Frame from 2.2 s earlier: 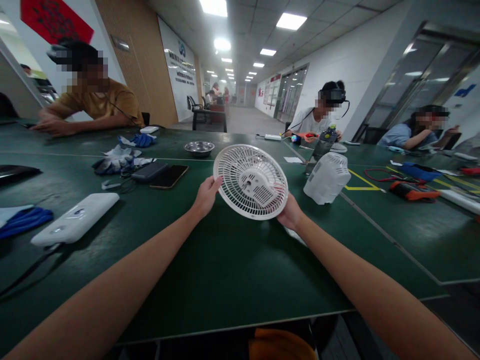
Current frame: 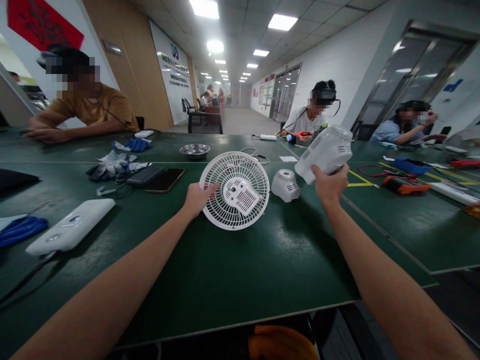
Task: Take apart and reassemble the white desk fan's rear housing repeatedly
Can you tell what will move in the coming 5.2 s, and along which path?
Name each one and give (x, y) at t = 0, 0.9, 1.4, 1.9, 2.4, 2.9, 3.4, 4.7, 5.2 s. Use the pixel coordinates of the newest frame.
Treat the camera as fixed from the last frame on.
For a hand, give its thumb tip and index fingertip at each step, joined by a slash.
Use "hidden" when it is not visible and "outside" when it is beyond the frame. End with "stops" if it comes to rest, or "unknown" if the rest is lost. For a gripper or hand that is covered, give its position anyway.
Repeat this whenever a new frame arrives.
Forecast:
small white vented motor cover: (286, 185) (327, 158) (330, 155) (285, 165) (271, 182) stops
large white plastic fan housing: (324, 154) (313, 178) stops
right hand: (312, 166)/(335, 161) (315, 175)/(335, 168) (320, 169)/(343, 159) (285, 180)/(300, 166) (271, 190)/(280, 179) (277, 191)/(284, 196) (270, 197)/(280, 200) (262, 210)/(268, 212) (262, 210)/(267, 211)

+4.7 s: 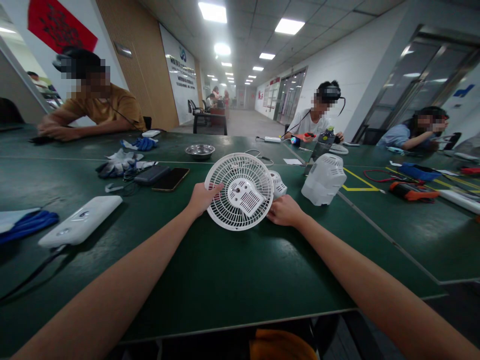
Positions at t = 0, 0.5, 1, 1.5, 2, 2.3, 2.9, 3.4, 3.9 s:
white round fan grille with motor: (239, 191) (239, 191) (239, 191) (244, 184) (237, 205) (238, 209) stops
small white vented motor cover: (278, 185) (278, 185) (278, 185) (278, 185) (278, 185) (270, 184) (276, 181) (259, 174) (247, 189)
left hand: (223, 185)/(222, 186) (224, 185)/(222, 186) (224, 184)/(222, 186) (212, 173)/(220, 187) (220, 183)/(224, 188) (223, 186)/(224, 190) stops
right hand: (266, 212)/(271, 214) (266, 211)/(271, 213) (263, 189)/(255, 206) (266, 186)/(259, 189) (254, 208)/(264, 196) (267, 193)/(272, 180) (281, 183)/(291, 176) (266, 189)/(277, 169) (256, 205)/(260, 176)

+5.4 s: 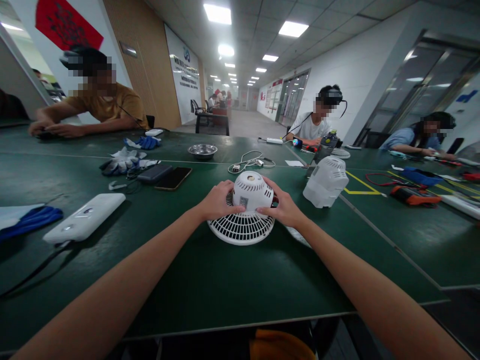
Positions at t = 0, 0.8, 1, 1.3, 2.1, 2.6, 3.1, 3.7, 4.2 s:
white round fan grille with motor: (241, 220) (246, 219) (246, 219) (248, 220) (246, 217) (245, 209) stops
left hand: (244, 208)/(243, 190) (248, 216)/(242, 171) (251, 219)/(243, 169) (251, 216)/(250, 176) (246, 208)/(242, 174) (225, 185)/(226, 184) (225, 186)/(226, 188) stops
right hand: (259, 210)/(262, 175) (263, 212)/(261, 178) (265, 213)/(261, 178) (266, 213)/(261, 179) (258, 213)/(264, 176) (277, 198)/(272, 175) (266, 203)/(270, 177) (267, 203)/(270, 178) (264, 207)/(270, 177)

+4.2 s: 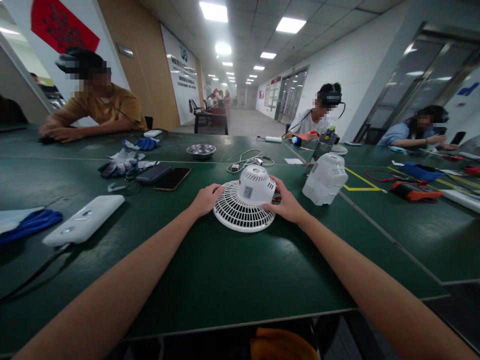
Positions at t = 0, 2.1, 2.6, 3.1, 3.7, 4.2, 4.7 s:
white round fan grille with motor: (244, 209) (246, 194) (240, 190) stops
small white vented motor cover: (256, 187) (281, 181) (289, 189) (289, 189) (289, 189) (310, 175) (332, 161)
large white plastic fan housing: (325, 179) (325, 179) (329, 172) (321, 174) (315, 156) (312, 168) (319, 180)
right hand: (263, 205)/(268, 175) (276, 187)/(284, 174) (306, 180)/(318, 164) (308, 187)/(330, 179) (299, 171)/(324, 164) (304, 178)/(326, 167) (323, 175)/(342, 167)

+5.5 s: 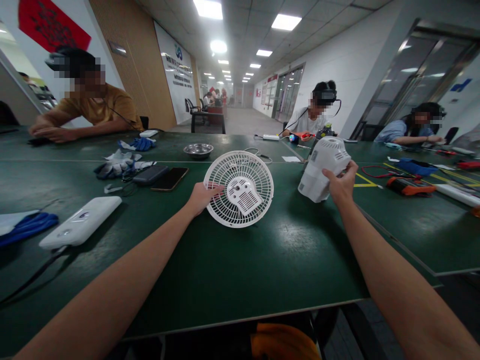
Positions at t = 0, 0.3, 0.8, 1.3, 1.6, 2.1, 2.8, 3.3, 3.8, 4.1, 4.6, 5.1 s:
white round fan grille with motor: (239, 189) (239, 189) (239, 189) (239, 188) (238, 189) (242, 182) (237, 206) stops
small white vented motor cover: (331, 157) (335, 146) (277, 182) (274, 183) (275, 180) stops
left hand: (224, 187)/(222, 187) (224, 187)/(222, 187) (225, 187)/(222, 186) (225, 187)/(223, 186) (225, 187)/(222, 186) (215, 174)/(221, 182) (222, 186)/(225, 187) stops
right hand: (324, 170)/(344, 159) (323, 168)/(351, 153) (271, 192)/(284, 183) (267, 186)/(269, 196) (257, 192)/(248, 199) (264, 186)/(265, 187) (255, 204)/(260, 191) (272, 194)/(277, 173) (287, 178)/(281, 179) (287, 178)/(279, 180) stops

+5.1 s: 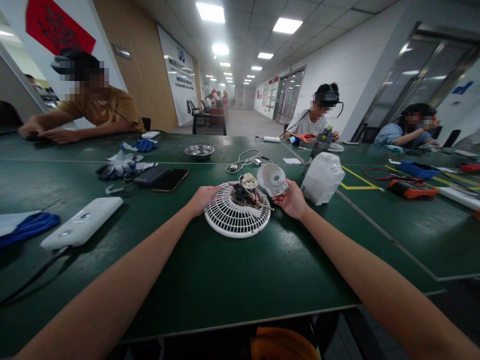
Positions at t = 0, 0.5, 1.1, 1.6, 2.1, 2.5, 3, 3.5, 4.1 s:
white round fan grille with motor: (237, 208) (237, 208) (238, 208) (239, 210) (241, 213) (243, 216) (242, 217) (241, 220) (241, 221)
small white vented motor cover: (272, 180) (273, 180) (273, 181) (270, 175) (251, 185) (251, 187) (252, 189) (250, 192) (250, 192)
left hand: (223, 187)/(224, 191) (224, 187)/(224, 190) (224, 186)/(224, 191) (225, 188)/(225, 193) (229, 190)/(232, 182) (243, 204)/(241, 187) (245, 205)/(240, 190) (243, 210)/(241, 190) (243, 209)/(243, 192)
right hand: (286, 180)/(277, 185) (286, 178)/(281, 185) (287, 178)/(282, 187) (285, 176)/(280, 175) (259, 200)/(264, 172) (261, 202)/(262, 174) (259, 203)/(262, 174) (255, 209)/(257, 180) (255, 208)/(257, 178)

